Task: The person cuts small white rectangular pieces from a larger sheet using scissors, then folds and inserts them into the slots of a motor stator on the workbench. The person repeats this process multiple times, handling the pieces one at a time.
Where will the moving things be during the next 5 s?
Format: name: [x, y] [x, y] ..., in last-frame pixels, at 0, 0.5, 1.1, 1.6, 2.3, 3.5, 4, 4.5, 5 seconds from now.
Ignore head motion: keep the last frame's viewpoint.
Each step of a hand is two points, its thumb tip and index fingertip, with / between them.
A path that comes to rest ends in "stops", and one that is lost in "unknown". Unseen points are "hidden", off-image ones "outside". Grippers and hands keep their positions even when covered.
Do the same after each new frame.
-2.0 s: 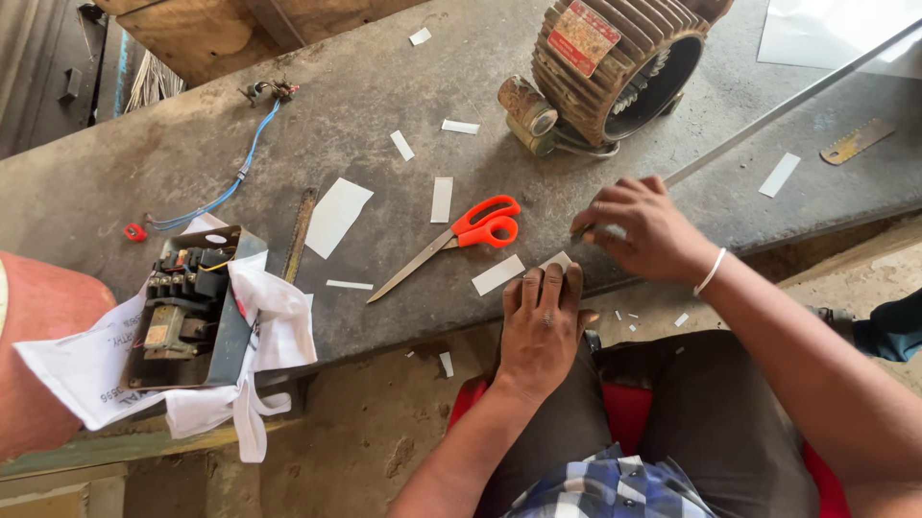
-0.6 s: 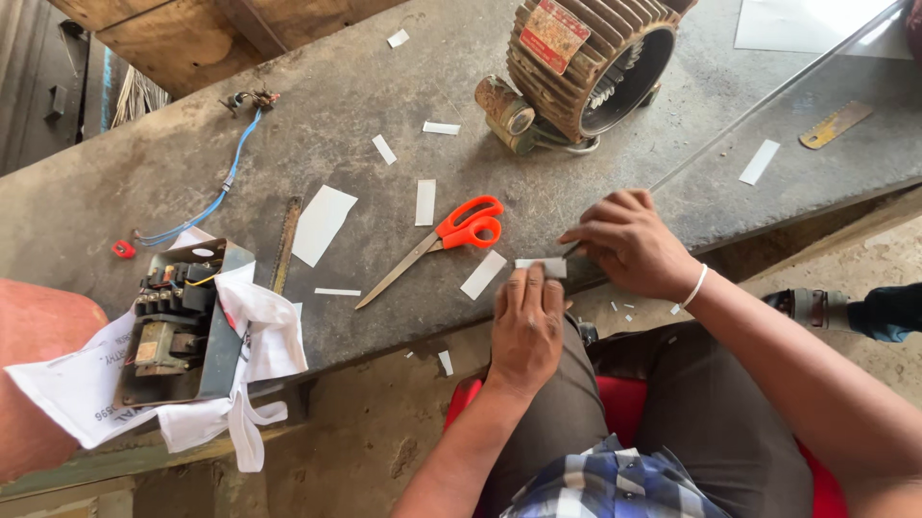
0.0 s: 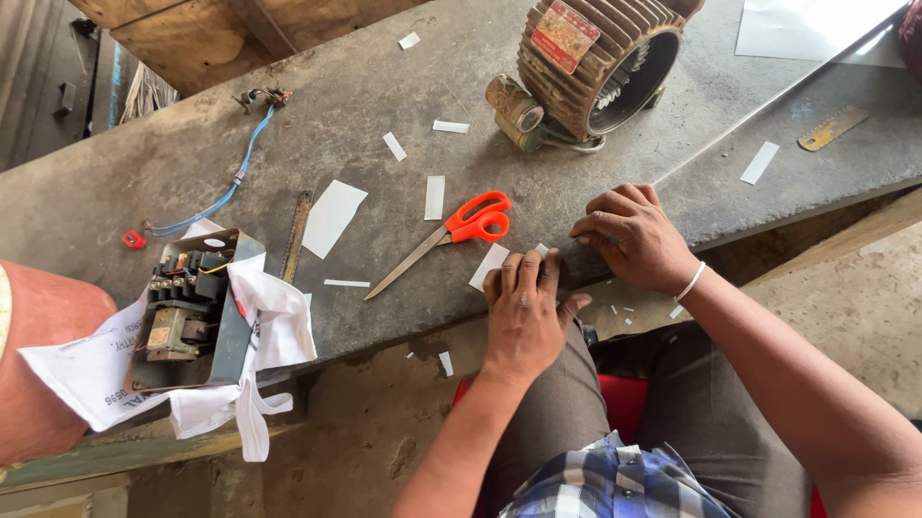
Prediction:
long steel ruler: [749, 119] [724, 122] [701, 127] [713, 135] [692, 148] stops
small white rectangular paper piece: [539, 255] [538, 256] [539, 256] [524, 266] [600, 336] [639, 219] hidden hidden hidden
left hand: [590, 296]/[553, 251] [552, 294]/[553, 253] [551, 289]/[549, 253] [549, 297]/[547, 266] [601, 340]/[597, 333] [608, 330]/[609, 302] [597, 330]/[599, 310] [598, 333]/[601, 314] [599, 337]/[601, 317]
right hand: [583, 242]/[575, 233] [571, 251]/[543, 240] [548, 241]/[528, 230] [564, 266]/[540, 252] [611, 333]/[603, 330] [630, 232]/[641, 219] [609, 105]/[612, 98] [603, 105]/[607, 99] [605, 110]/[616, 98]

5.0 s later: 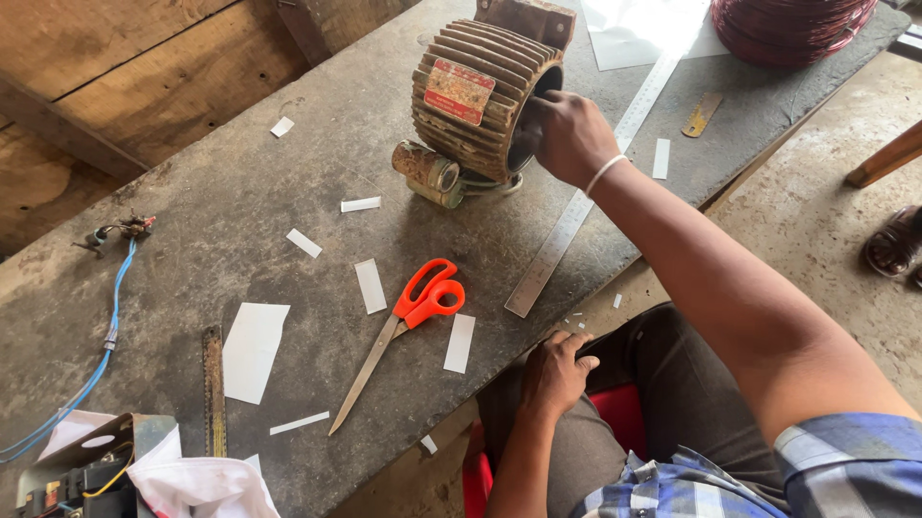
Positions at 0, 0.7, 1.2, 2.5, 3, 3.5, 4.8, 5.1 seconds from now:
small white rectangular paper piece: [458, 342] [458, 342] [458, 342] [521, 394] [640, 362] [635, 387] [604, 386] [605, 388]
left hand: [597, 358]/[588, 335] [594, 366]/[584, 341] [588, 369]/[579, 345] [542, 340]/[545, 333] [613, 360]/[615, 346] [614, 367]/[611, 359] [580, 347]/[575, 342] [575, 350]/[570, 346]
right hand: [523, 132]/[530, 118] [529, 129]/[528, 130] [519, 133]/[517, 121] [549, 392]/[537, 379] [631, 380]/[628, 353] [623, 372]/[615, 356] [612, 370]/[602, 359] [618, 371]/[608, 362]

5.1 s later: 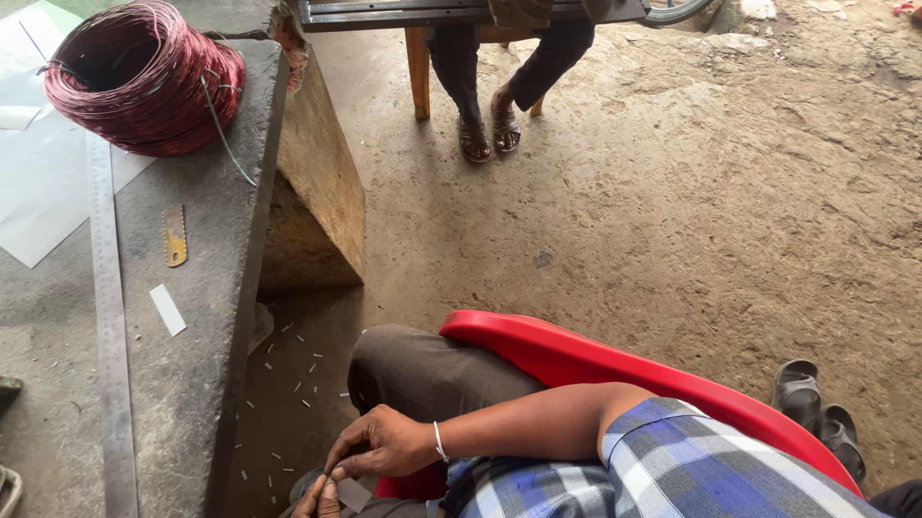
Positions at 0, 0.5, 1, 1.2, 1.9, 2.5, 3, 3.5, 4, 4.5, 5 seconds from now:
small white rectangular paper piece: [350, 492] [333, 479] [336, 472] [337, 470] [344, 465] [350, 476] [359, 455] [361, 467] [358, 466] [359, 470] [352, 465]
left hand: [325, 460]/[322, 457] [328, 470]/[327, 469] [333, 473]/[334, 474] [335, 473]/[334, 469] [346, 477]/[345, 473] [326, 481]/[324, 476] [335, 469]/[326, 456] [334, 465]/[330, 456] [330, 470]/[325, 461] [326, 476]/[319, 472] [334, 466]/[329, 463]
right hand: [339, 475]/[331, 471] [335, 471]/[332, 463] [336, 469]/[336, 466] [338, 470]/[338, 467] [343, 470]/[340, 469] [353, 486]/[340, 480] [343, 448]/[334, 439] [344, 460]/[340, 458] [343, 459]/[335, 459] [351, 448]/[346, 447] [345, 456]/[341, 453]

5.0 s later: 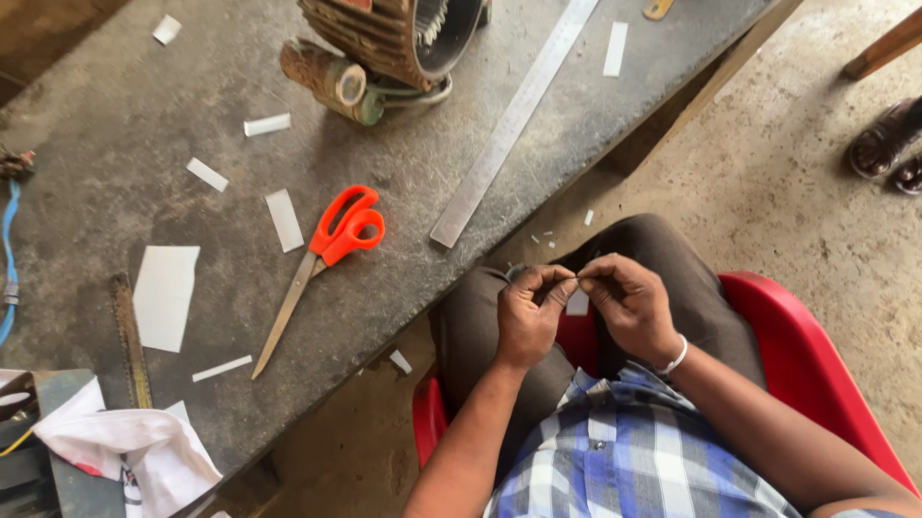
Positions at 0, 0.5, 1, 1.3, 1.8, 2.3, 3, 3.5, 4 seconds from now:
long steel ruler: [539, 76] [539, 76] [539, 76] [539, 76] [569, 12] [538, 26] [545, 7] [572, 5] [577, 7]
small white rectangular paper piece: [578, 296] [573, 295] [575, 305] [577, 303] [408, 248] [421, 232] [422, 231] [420, 244] [433, 231]
left hand: [573, 283]/[570, 278] [575, 289]/[573, 289] [572, 305]/[574, 305] [560, 299]/[562, 297] [474, 262]/[434, 238] [460, 260]/[437, 220] [465, 261]/[420, 232] [473, 264]/[438, 248] [476, 252]/[443, 225]
right hand: [583, 286]/[584, 281] [585, 291]/[577, 289] [583, 298]/[575, 293] [580, 306]/[579, 293] [472, 213]/[447, 192] [447, 213]/[418, 209] [433, 212]/[408, 207] [456, 219]/[433, 210] [455, 205]/[439, 195]

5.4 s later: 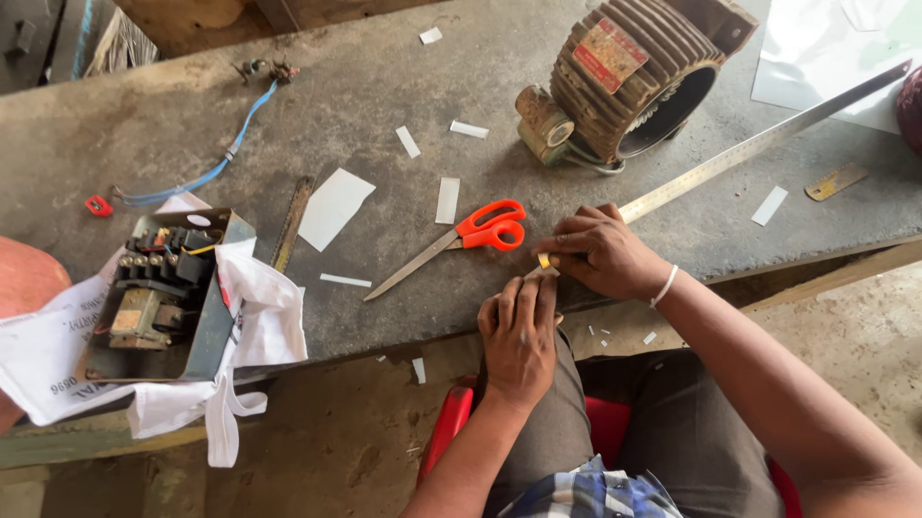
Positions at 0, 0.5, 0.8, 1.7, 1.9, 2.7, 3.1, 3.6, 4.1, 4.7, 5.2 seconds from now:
long steel ruler: [728, 160] [735, 161] [704, 171] stops
small white rectangular paper piece: [540, 276] [536, 316] [605, 373] hidden hidden [612, 141] [605, 142] [605, 143] [608, 138] hidden hidden
left hand: [555, 311]/[549, 276] [539, 332]/[551, 308] [602, 370]/[603, 363] [603, 368]/[604, 358] [604, 367]/[606, 357] [597, 351]/[600, 344] [603, 358]/[603, 350] [605, 360]/[605, 354] [603, 361]/[605, 355] [602, 362]/[603, 356] [595, 357]/[596, 351]
right hand: [556, 266]/[539, 251] [577, 282]/[567, 257] [619, 372]/[609, 361] [602, 379]/[608, 364] [607, 378]/[613, 366] [616, 141]/[619, 140] [609, 134]/[609, 136] [607, 132]/[608, 133] [609, 133]/[611, 133] [604, 146]/[612, 141] [610, 146]/[613, 151]

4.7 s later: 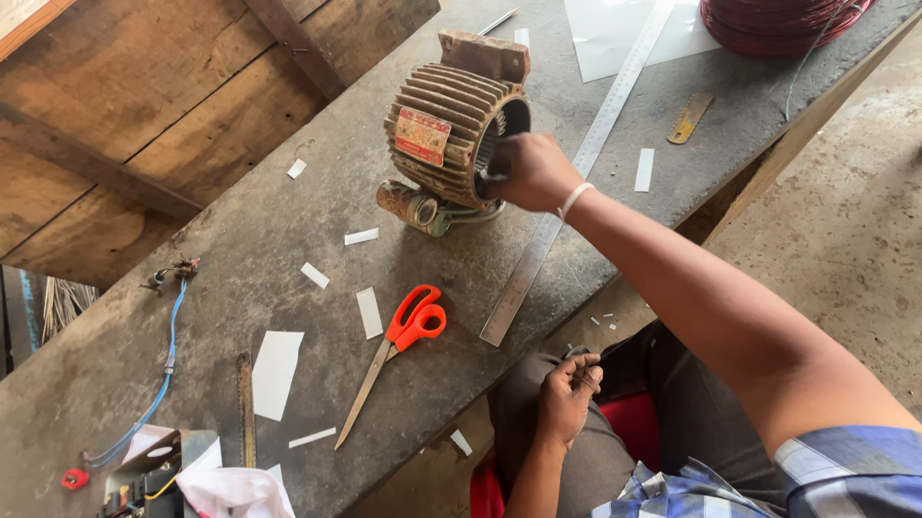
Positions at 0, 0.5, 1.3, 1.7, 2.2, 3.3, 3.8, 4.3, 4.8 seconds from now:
small white rectangular paper piece: hidden hidden [486, 173] [485, 175] hidden [664, 302] [647, 355] [647, 360] [648, 365]
left hand: [602, 368]/[602, 359] [594, 366]/[594, 357] [596, 370]/[593, 360] [601, 372]/[597, 363] [603, 373]/[597, 361] [495, 384]/[495, 383] [326, 377]/[300, 363] [394, 307]/[365, 275] [391, 301]/[368, 276]
right hand: [488, 184]/[493, 175] [494, 180]/[500, 181] [492, 177]/[498, 166] [492, 177]/[500, 162] [491, 175]/[501, 158] [673, 298]/[675, 287] [640, 344]/[633, 322] [637, 349]/[628, 323] [638, 353]/[627, 328]

